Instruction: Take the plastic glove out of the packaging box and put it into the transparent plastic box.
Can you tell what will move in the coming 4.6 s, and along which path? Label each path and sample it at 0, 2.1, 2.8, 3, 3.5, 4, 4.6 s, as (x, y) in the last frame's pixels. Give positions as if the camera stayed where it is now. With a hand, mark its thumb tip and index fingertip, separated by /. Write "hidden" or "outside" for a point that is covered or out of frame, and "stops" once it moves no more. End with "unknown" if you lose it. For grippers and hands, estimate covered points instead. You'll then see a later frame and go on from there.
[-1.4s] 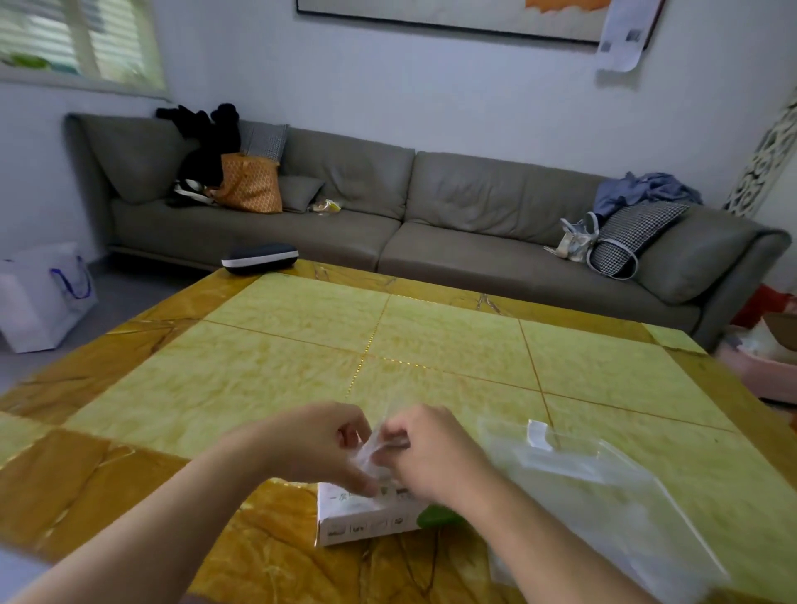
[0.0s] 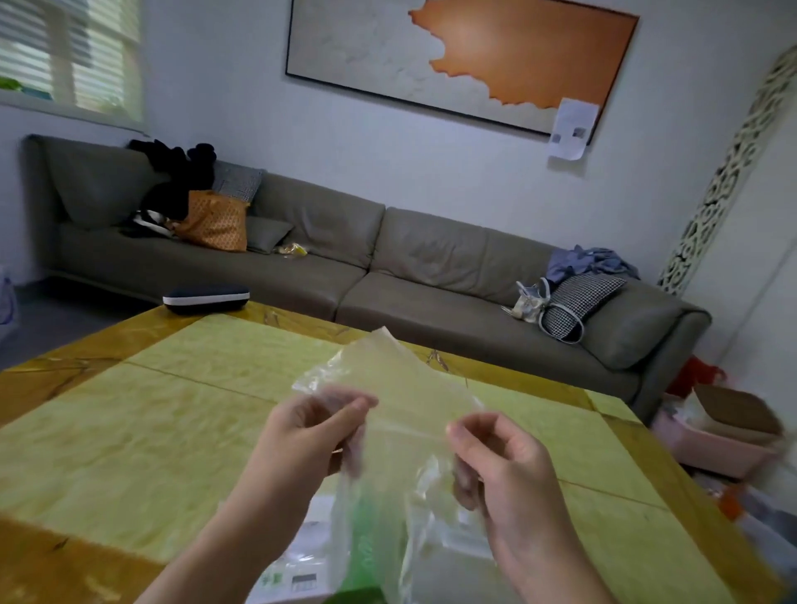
clear plastic glove: (392, 430) (450, 511) (523, 548) (506, 583) outside outside outside
left hand: (367, 408)/(379, 413) (234, 257)/(267, 284) (518, 507)/(508, 504) (478, 580)/(502, 586) outside outside outside
right hand: (447, 437)/(455, 440) (499, 463)/(480, 478) (570, 514)/(565, 514) (567, 593)/outside outside outside outside

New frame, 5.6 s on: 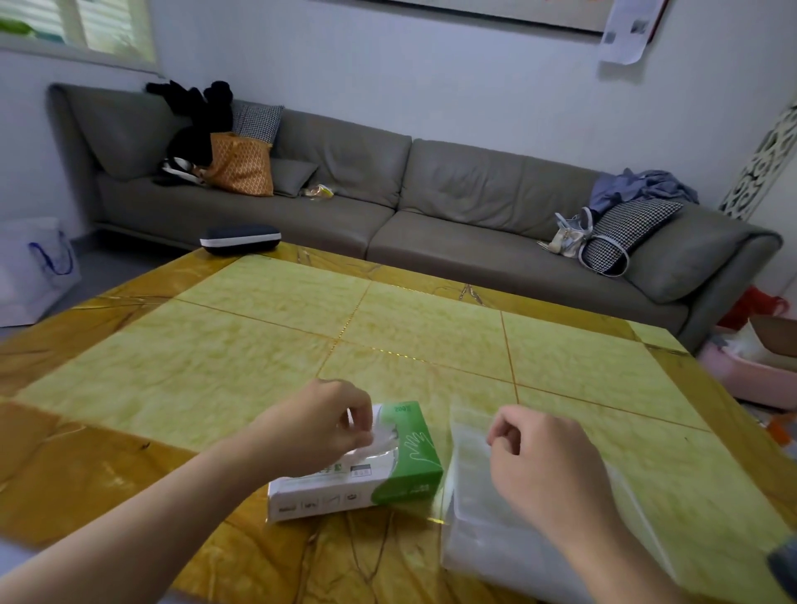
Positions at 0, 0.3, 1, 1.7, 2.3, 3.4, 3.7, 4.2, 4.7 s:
white and green glove box: (359, 466) (352, 473) (352, 467) (356, 460) (350, 471) (333, 486) (325, 481) (353, 479) (353, 479)
clear plastic glove: hidden (366, 443) (360, 434) (369, 424) (378, 429) (354, 421) (341, 382) (402, 419) (444, 439)
left hand: (373, 433)/(363, 435) (375, 425)/(370, 422) (342, 438)/(343, 436) (376, 393)/(380, 398) (384, 386)/(387, 394) (374, 347)/(375, 356) (318, 294)/(330, 303) (414, 320)/(414, 321) (466, 376)/(457, 351)
right hand: (513, 446)/(499, 456) (390, 469)/(380, 463) (380, 488)/(375, 457) (384, 494)/(378, 460) (380, 502)/(369, 472) (392, 530)/(350, 487) (380, 531)/(352, 488) (467, 378)/(459, 365) (485, 394)/(493, 389)

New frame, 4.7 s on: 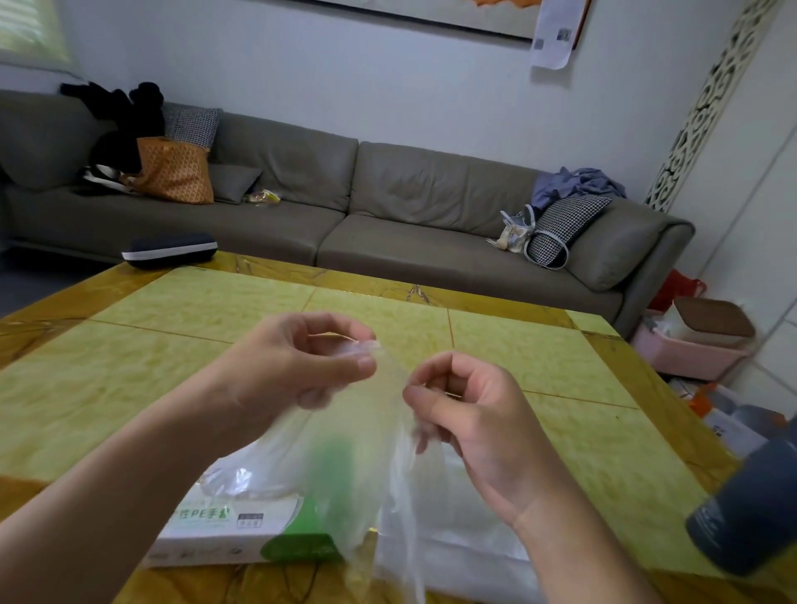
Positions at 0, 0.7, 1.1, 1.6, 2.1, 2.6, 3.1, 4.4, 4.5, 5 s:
clear plastic glove: (361, 448) (362, 382) (437, 414) (467, 429) (482, 513) (482, 536) (482, 537) (483, 545) (483, 544) (492, 570)
left hand: (380, 381)/(373, 355) (389, 334)/(397, 325) (420, 390)/(427, 346) (470, 376)/(444, 373) (452, 492)/(476, 504) (459, 533)/(448, 490) (462, 511)/(475, 501) (478, 548)/(469, 505) (477, 549)/(472, 506) (485, 536)/(463, 547)
right hand: (405, 397)/(410, 392) (428, 358)/(415, 350) (489, 362)/(460, 380) (507, 403)/(505, 391) (544, 504)/(498, 510) (554, 537)/(528, 555) (543, 509)/(493, 517) (477, 562)/(463, 526) (478, 561)/(470, 538) (496, 572)/(477, 534)

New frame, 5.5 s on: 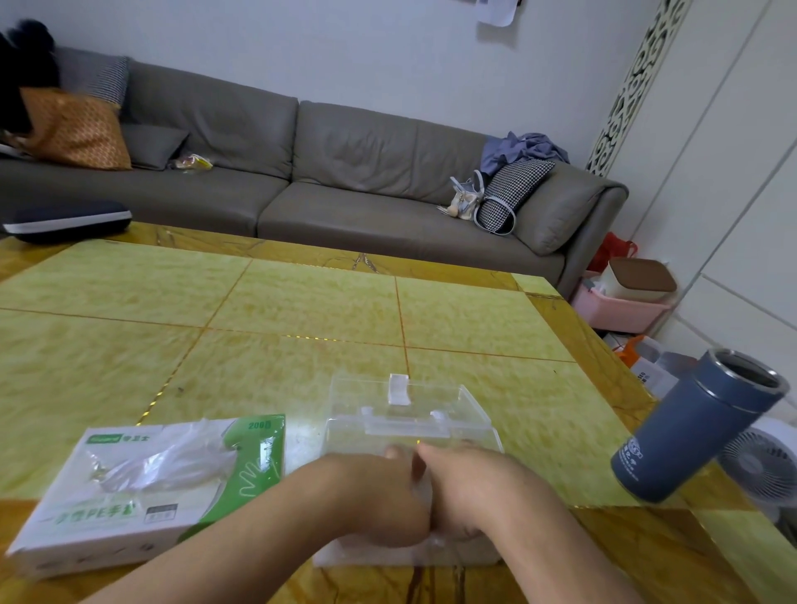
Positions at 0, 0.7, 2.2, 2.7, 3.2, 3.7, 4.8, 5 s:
white and green glove box: (156, 488) (156, 488) (170, 482) (187, 472) stops
clear plastic glove: (427, 511) (409, 498) hidden hidden hidden hidden hidden hidden
clear plastic glove: hidden hidden (201, 430) (237, 382) (288, 368) (324, 377) (331, 385) (339, 395)
left hand: (420, 507)/(398, 457) (401, 445)/(424, 444) (227, 361)/(226, 375) (253, 351)/(243, 369) (279, 348)/(270, 369) (255, 353)/(257, 314) (240, 355)/(245, 306) (250, 368)/(273, 359)
right hand: (430, 535)/(424, 474) (432, 466)/(426, 467) (235, 537)/(171, 471) (245, 380)/(244, 392) (341, 379)/(329, 384) (348, 375)/(347, 344) (391, 351)/(386, 321) (400, 329)/(397, 324)

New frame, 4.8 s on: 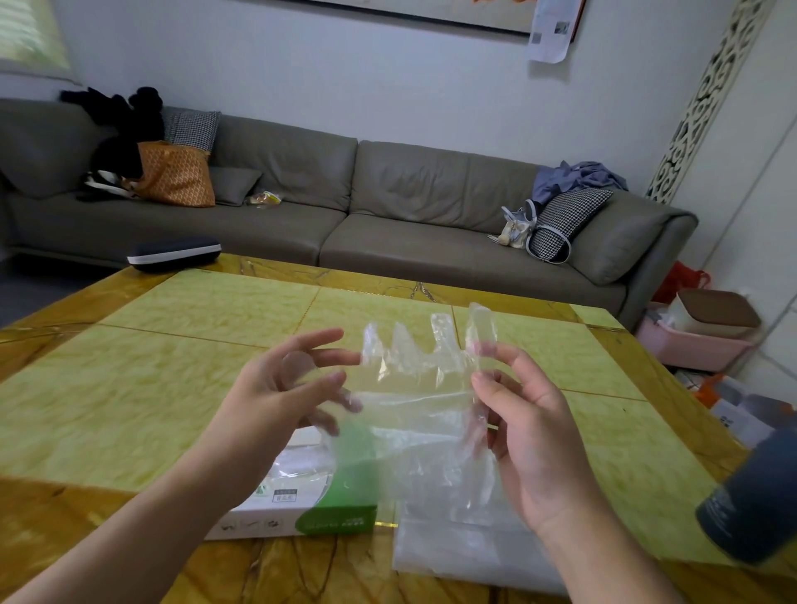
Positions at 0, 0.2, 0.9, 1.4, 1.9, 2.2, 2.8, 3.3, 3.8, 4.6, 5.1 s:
clear plastic glove: (417, 411) (423, 421) (476, 416) (480, 387) (507, 399) (505, 409) (517, 429) (503, 516) (502, 525) (492, 528) (497, 534)
left hand: (341, 379)/(342, 336) (346, 392)/(361, 383) (420, 382)/(444, 353) (429, 374)/(451, 352) (449, 377)/(451, 308) (485, 413)/(450, 325) (511, 384)/(516, 395) (494, 495)/(501, 486) (472, 511)/(494, 499) (474, 510)/(478, 517) (471, 518)/(469, 518)
right hand: (470, 382)/(467, 354) (481, 362)/(476, 357) (508, 402)/(506, 387) (521, 411)/(512, 345) (566, 372)/(549, 395) (563, 383)/(548, 412) (565, 402)/(549, 391) (560, 508)/(516, 525) (557, 511)/(554, 529) (486, 541)/(504, 541) (517, 541)/(531, 547)

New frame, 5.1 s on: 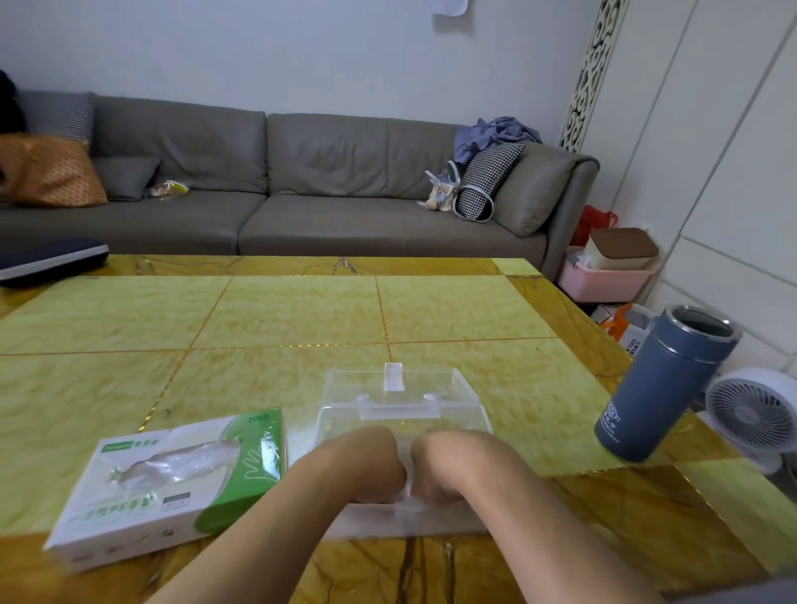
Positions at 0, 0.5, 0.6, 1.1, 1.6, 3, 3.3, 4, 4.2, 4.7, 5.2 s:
white and green glove box: (174, 486) (174, 486) (174, 486) (174, 486) (174, 486) (198, 484) (201, 477) (182, 518) (181, 517) (207, 512) (216, 518)
clear plastic glove: (408, 488) (412, 482) (412, 481) (413, 494) (378, 479) hidden hidden hidden hidden hidden hidden
clear plastic glove: hidden hidden hidden hidden hidden (207, 451) (219, 458) (206, 468) (189, 475) (211, 476) (212, 473)
left hand: (386, 479)/(380, 480) (403, 478)/(390, 478) (401, 480)/(388, 478) (390, 467)/(383, 462) (291, 405)/(303, 408) (205, 429)/(201, 440) (217, 433)/(222, 443) (209, 473)/(236, 457) (174, 490)/(210, 449) (169, 482)/(201, 441) (167, 484)/(186, 453)
right hand: (429, 490)/(439, 493) (431, 485)/(438, 493) (432, 485)/(433, 489) (433, 458)/(432, 468) (421, 424)/(398, 446) (273, 505)/(218, 471) (281, 495)/(224, 467) (231, 473)/(216, 442) (199, 470)/(218, 472) (250, 520)/(232, 509) (230, 501)/(202, 483)

